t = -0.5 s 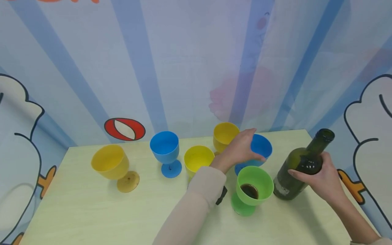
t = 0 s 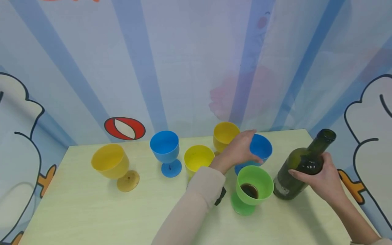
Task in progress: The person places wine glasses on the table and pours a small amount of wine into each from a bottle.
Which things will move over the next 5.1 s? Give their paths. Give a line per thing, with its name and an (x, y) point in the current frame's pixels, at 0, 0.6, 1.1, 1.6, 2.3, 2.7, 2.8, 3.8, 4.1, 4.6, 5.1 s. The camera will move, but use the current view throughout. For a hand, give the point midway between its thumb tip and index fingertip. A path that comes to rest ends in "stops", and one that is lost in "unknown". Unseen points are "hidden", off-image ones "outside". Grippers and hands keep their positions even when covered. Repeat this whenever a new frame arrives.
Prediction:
blue plastic goblet: (256, 152) (257, 152) (260, 144) (253, 136) (243, 137) (236, 142) (234, 144) (230, 156) stops
dark green wine bottle: (301, 168) (301, 168) (301, 169) (301, 168) (299, 168) (299, 168) (299, 168) (295, 168) (293, 169) (296, 164) (294, 158)
left hand: (254, 143) (254, 144) (256, 134) (247, 123) (237, 125) (231, 129) (230, 131) (227, 144) unknown
right hand: (295, 157) (295, 158) (295, 158) (294, 158) (292, 157) (292, 157) (292, 157) (287, 158) (285, 158) (286, 153) (282, 151)

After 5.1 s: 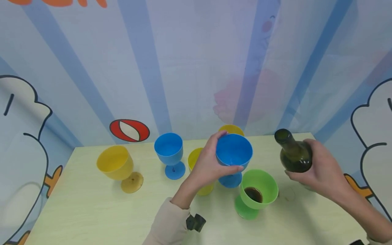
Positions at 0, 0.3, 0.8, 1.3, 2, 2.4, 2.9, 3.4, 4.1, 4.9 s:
dark green wine bottle: (299, 161) (301, 160) (309, 157) (313, 153) (318, 148) (321, 145) (324, 143) stops
right hand: (286, 155) (287, 156) (288, 154) (287, 150) (288, 146) stops

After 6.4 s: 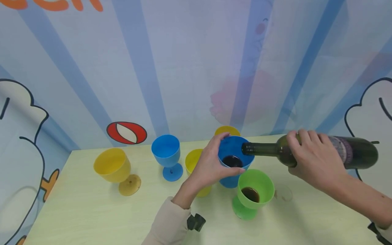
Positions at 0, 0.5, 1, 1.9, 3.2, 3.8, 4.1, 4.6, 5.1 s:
blue plastic goblet: (234, 159) (234, 159) hidden hidden (239, 157) (250, 155) (254, 154) (259, 152) (260, 153)
dark green wine bottle: (314, 151) (310, 154) (305, 155) (312, 171) (306, 175) (307, 176) stops
right hand: (283, 150) (284, 152) (288, 153) (301, 158) (299, 163) (301, 164) stops

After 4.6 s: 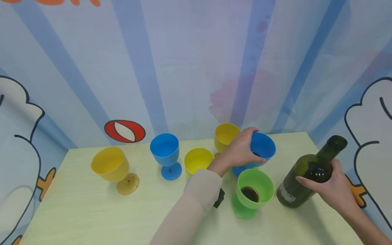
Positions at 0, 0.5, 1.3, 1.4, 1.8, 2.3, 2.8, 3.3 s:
left hand: (256, 142) (258, 142) (255, 143) (255, 143) (254, 143) (242, 133) (232, 128) (229, 130)

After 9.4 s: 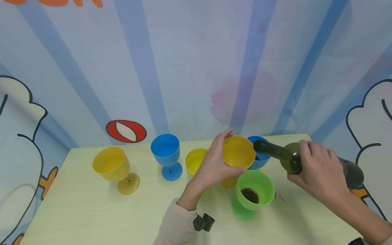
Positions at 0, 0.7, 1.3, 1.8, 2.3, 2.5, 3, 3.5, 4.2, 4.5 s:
dark green wine bottle: (311, 165) (317, 155) (323, 152) (325, 152) stops
right hand: (287, 161) (286, 150) (290, 147) stops

